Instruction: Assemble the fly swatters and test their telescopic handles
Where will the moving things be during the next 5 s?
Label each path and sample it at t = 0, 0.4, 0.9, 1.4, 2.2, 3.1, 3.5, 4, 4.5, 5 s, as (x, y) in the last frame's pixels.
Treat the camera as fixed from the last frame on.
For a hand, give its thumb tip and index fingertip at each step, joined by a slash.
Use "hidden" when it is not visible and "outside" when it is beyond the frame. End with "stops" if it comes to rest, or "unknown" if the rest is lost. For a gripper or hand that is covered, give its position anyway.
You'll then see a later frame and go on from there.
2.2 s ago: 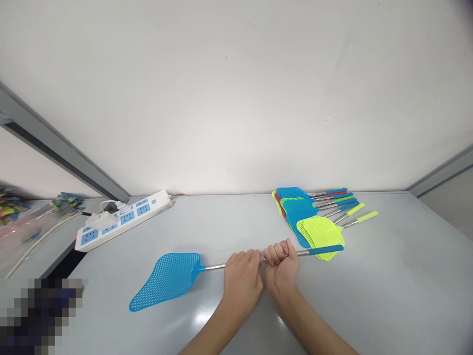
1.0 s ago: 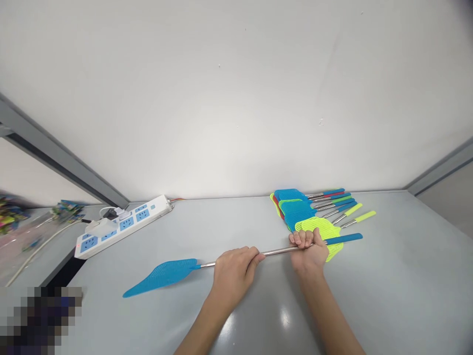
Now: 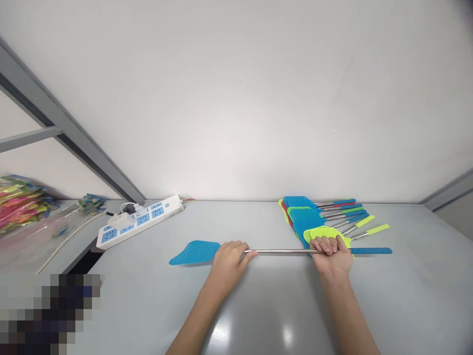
blue fly swatter with telescopic metal handle: (275, 251) (275, 252) (266, 253) (271, 255) (272, 258) (275, 255) (275, 254) (287, 252) (290, 258) (291, 261)
left hand: (255, 250)/(250, 259) (257, 253)/(255, 260) (255, 254)/(254, 263) (255, 255)/(256, 265) (260, 258)/(260, 267) (261, 258)/(267, 261) (263, 259)/(269, 257) (265, 259)/(267, 264) (273, 268)/(271, 278) (273, 270)/(269, 285)
right hand: (335, 233)/(335, 251) (307, 230)/(307, 245) (306, 232)/(304, 248) (306, 234)/(302, 252) (302, 238)/(299, 254) (302, 234)/(303, 247) (296, 234)/(295, 247) (309, 230)/(307, 242) (312, 228)/(314, 240) (314, 227)/(315, 241)

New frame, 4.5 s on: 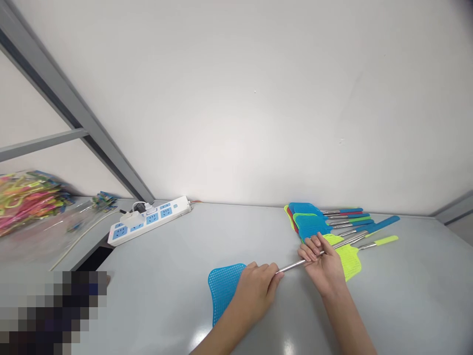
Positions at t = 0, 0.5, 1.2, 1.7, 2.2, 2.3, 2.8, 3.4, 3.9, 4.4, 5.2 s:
blue fly swatter with telescopic metal handle: (297, 264) (298, 268) (296, 270) (290, 268) (289, 268) (290, 267) (297, 265) (320, 255) (317, 255) (313, 258) (323, 263)
left hand: (279, 274)/(277, 285) (280, 277)/(275, 292) (281, 279)/(280, 294) (277, 275)/(274, 289) (279, 277)/(274, 291) (279, 276)/(274, 292) (283, 277)/(279, 288) (259, 252)/(248, 231) (257, 249)/(243, 233) (248, 244)/(239, 231) (251, 246)/(242, 233)
right hand: (320, 236)/(322, 247) (321, 234)/(323, 249) (323, 234)/(324, 249) (318, 233)/(319, 249) (304, 240)/(304, 257) (304, 239)/(304, 256) (312, 237)/(312, 252) (340, 238)/(341, 251) (336, 240)/(340, 252) (325, 243)/(329, 254) (325, 246)/(330, 257)

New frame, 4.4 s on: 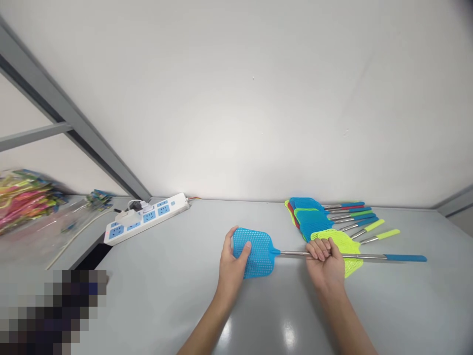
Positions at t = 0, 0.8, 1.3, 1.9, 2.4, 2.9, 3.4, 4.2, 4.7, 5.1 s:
blue fly swatter with telescopic metal handle: (315, 254) (325, 259) (325, 259) (333, 264) (331, 265) (331, 265) (328, 266) (328, 268) (324, 268) (327, 260)
left hand: (248, 241)/(239, 228) (251, 243)/(242, 230) (254, 246)/(244, 231) (256, 251)/(245, 235) (256, 251)/(245, 234) (260, 253)/(248, 237) (261, 256)/(249, 238) (264, 260)/(251, 241) (266, 261)/(252, 243) (262, 255)/(250, 238)
right hand: (327, 238)/(331, 250) (327, 241)/(332, 252) (327, 244)/(333, 253) (338, 251)/(337, 265) (339, 253)/(334, 269) (338, 254)/(333, 270) (335, 254)/(331, 270) (330, 256)/(325, 271) (328, 255)/(324, 271) (331, 249)/(325, 264)

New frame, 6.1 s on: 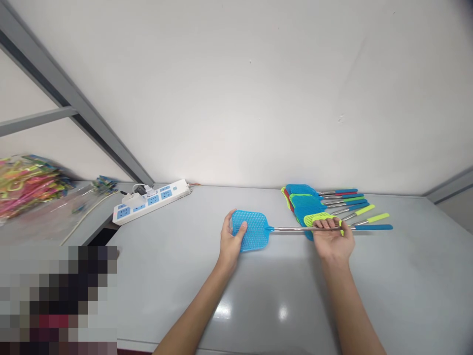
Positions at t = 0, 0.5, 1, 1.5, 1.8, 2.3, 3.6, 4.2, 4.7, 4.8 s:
blue fly swatter with telescopic metal handle: (303, 229) (301, 232) (300, 234) (300, 234) (299, 234) (299, 234) (268, 230) (265, 234) stops
left hand: (247, 223)/(237, 211) (245, 224)/(237, 213) (244, 224)/(237, 211) (242, 227)/(236, 209) (242, 227)/(237, 208) (241, 226)/(242, 212) (259, 234)/(262, 223) (261, 232)/(268, 230) (261, 232)/(268, 233) (261, 232)/(267, 234)
right hand: (342, 221)/(340, 224) (340, 227)/(342, 231) (339, 229)/(340, 233) (338, 230)/(340, 234) (338, 230)/(340, 234) (337, 231)/(339, 235) (316, 223)/(316, 237) (309, 223)/(309, 238) stops

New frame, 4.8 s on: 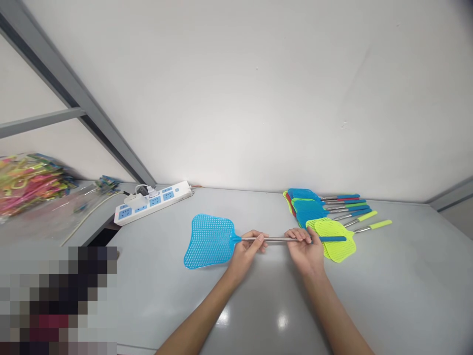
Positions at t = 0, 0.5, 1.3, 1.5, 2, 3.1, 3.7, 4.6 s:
blue fly swatter with telescopic metal handle: (265, 239) (261, 249) (254, 243) (255, 244) (262, 249) (255, 252) (267, 251) (263, 253)
left hand: (263, 236)/(269, 238) (265, 240)/(273, 254) (256, 235)/(256, 259) (258, 236)/(259, 259) (263, 241)/(262, 260) (259, 245)/(259, 265) (260, 247)/(259, 264) (261, 248)/(261, 266)
right hand: (309, 226)/(311, 243) (304, 226)/(304, 240) (310, 225)/(311, 238) (310, 225)/(314, 238) (319, 225)/(324, 238) (313, 233)/(316, 250) (319, 237)/(320, 256) (310, 238)/(312, 256)

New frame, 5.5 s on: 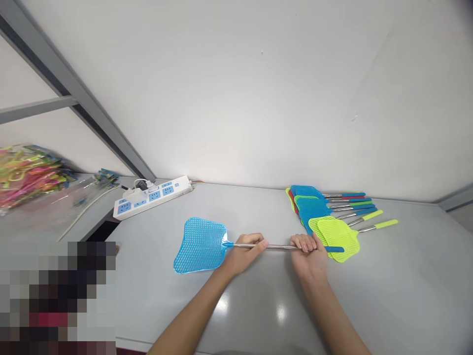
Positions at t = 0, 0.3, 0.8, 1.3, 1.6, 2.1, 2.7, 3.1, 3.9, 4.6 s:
blue fly swatter with telescopic metal handle: (259, 246) (263, 237) (267, 232) (261, 235) (263, 238) (270, 244) (274, 246) (268, 242) (263, 241) (260, 239)
left hand: (267, 242)/(263, 255) (260, 238)/(256, 247) (241, 222)/(243, 230) (238, 219)/(247, 232) (248, 227)/(246, 250) (257, 235)/(249, 256) (257, 235)/(250, 257) (258, 233)/(251, 254) stops
right hand: (312, 233)/(315, 250) (317, 234)/(320, 249) (316, 234)/(319, 245) (311, 230)/(315, 243) (312, 231)/(316, 244) (322, 234)/(323, 249) (324, 236)/(325, 253) (318, 233)/(320, 248) (315, 230)/(319, 245) (313, 232)/(317, 244)

